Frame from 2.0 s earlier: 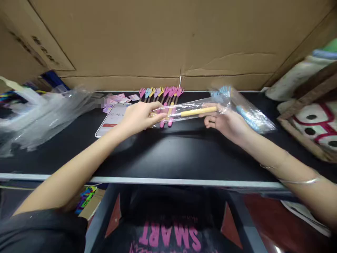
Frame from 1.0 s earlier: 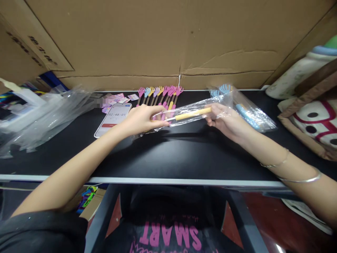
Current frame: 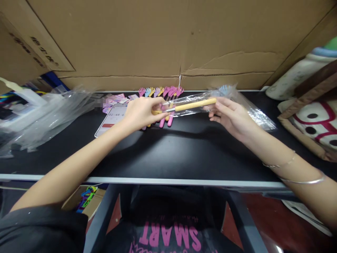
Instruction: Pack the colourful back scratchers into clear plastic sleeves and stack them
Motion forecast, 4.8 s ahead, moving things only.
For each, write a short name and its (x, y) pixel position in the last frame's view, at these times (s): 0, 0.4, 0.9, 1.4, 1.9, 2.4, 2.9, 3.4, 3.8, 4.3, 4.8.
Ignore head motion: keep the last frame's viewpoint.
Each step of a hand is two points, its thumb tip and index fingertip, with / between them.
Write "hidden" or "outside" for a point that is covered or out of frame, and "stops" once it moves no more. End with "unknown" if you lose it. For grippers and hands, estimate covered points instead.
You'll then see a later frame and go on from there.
yellow back scratcher in clear sleeve: (184, 107) (197, 97) (193, 119) (191, 121) (191, 120) (192, 120) (193, 118) stops
left hand: (168, 114)/(162, 111) (182, 89)/(184, 90) (191, 102)/(194, 103) (182, 122)/(185, 119) (182, 134)/(186, 131) (189, 148)/(188, 132) (192, 138)/(185, 135) (189, 136)/(185, 136) (189, 136)/(187, 130) (189, 136)/(191, 135) (186, 136)/(192, 135)
right hand: (212, 103)/(209, 101) (221, 110)/(220, 109) (199, 133)/(198, 136) (198, 138)/(197, 139) (199, 139)/(197, 139) (199, 144)/(200, 142) (199, 140)/(202, 137) (199, 137)/(202, 132) (199, 138)/(199, 133) (203, 138)/(200, 139) (210, 145)/(197, 140)

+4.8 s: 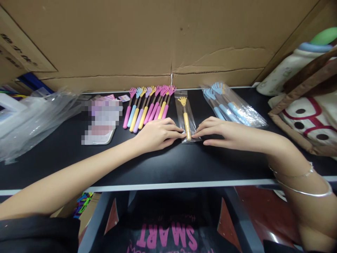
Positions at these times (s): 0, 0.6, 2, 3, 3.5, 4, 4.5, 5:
left hand: (179, 137)/(186, 135) (177, 136)/(184, 136) (173, 135)/(180, 131) (173, 135)/(180, 129) (173, 134)/(186, 129) stops
right hand: (203, 145)/(190, 141) (203, 145)/(190, 138) (198, 147)/(186, 129) (203, 157)/(187, 128) (202, 153)/(186, 129) (201, 148)/(186, 129) (200, 148)/(185, 129) (202, 150)/(186, 129)

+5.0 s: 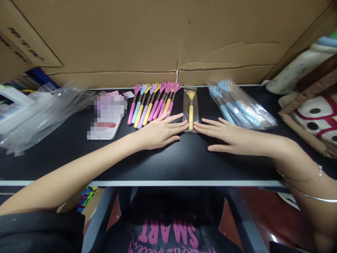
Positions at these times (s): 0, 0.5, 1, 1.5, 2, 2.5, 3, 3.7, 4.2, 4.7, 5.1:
left hand: (179, 138)/(190, 125) (181, 137)/(187, 126) (181, 137)/(188, 126) (181, 137)/(190, 127) (189, 147)/(196, 134) (181, 132)/(181, 130) (186, 143)/(188, 135) (186, 140)/(181, 137) (185, 139)/(183, 136) (185, 139)/(192, 134) (184, 139)/(194, 134)
right hand: (207, 149)/(191, 127) (202, 136)/(190, 129) (199, 123)/(195, 114) (195, 124)/(195, 118) (197, 122)/(195, 115) (196, 130)/(190, 132) (203, 126)/(198, 126) (202, 132)/(196, 132) (204, 134)/(195, 131) (204, 136)/(192, 129) (205, 145)/(189, 131)

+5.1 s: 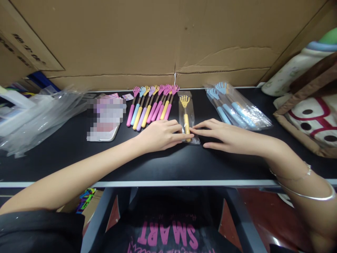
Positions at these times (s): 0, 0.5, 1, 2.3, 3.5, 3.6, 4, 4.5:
left hand: (182, 140)/(192, 135) (182, 139)/(191, 135) (185, 143)/(186, 135) (183, 134)/(179, 130) (181, 134)/(182, 125) (181, 135)/(182, 127) (183, 134)/(180, 129) (184, 136)/(179, 129)
right hand: (202, 145)/(187, 132) (200, 140)/(189, 132) (199, 134)/(193, 131) (192, 137)/(187, 134) (194, 140)/(186, 126) (194, 140)/(186, 128) (188, 142)/(190, 133) (188, 136)/(190, 136)

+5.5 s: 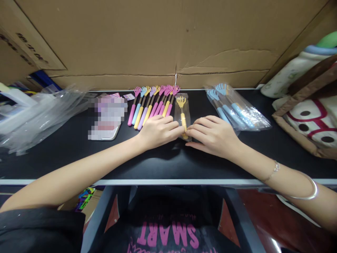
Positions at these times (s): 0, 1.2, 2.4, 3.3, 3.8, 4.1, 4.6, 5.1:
yellow back scratcher in clear sleeve: (183, 116) (182, 116) (185, 115) (233, 94) (242, 104) (243, 106) (239, 102) (238, 101)
left hand: (183, 129)/(176, 131) (182, 130)/(177, 130) (181, 130)/(186, 131) (179, 131)/(180, 134) (177, 129)/(178, 134) (178, 129)/(177, 133) (177, 130)/(180, 133) (177, 131)/(180, 134)
right hand: (185, 140)/(187, 136) (191, 124)/(192, 122) (185, 136)/(183, 126) (245, 118)/(242, 112) (267, 115)/(258, 117) (261, 115)/(259, 118) (240, 109)/(234, 102) (238, 107)/(233, 101)

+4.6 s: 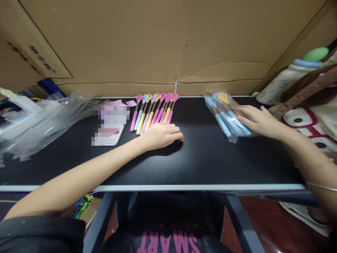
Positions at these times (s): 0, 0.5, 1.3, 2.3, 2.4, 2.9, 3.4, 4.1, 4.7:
empty clear plastic sleeve: hidden hidden hidden hidden hidden hidden hidden (71, 110) (89, 69)
left hand: (177, 135)/(180, 139) (178, 137)/(180, 139) (177, 136)/(181, 138) (177, 136)/(181, 138) (178, 136)/(181, 138) (164, 111)/(166, 114) (74, 120)/(71, 120) (86, 116)/(80, 119) (83, 73)/(82, 72)
right hand: (236, 116)/(231, 109) (234, 114)/(230, 108) (185, 132)/(179, 129) (186, 134)/(178, 129) stops

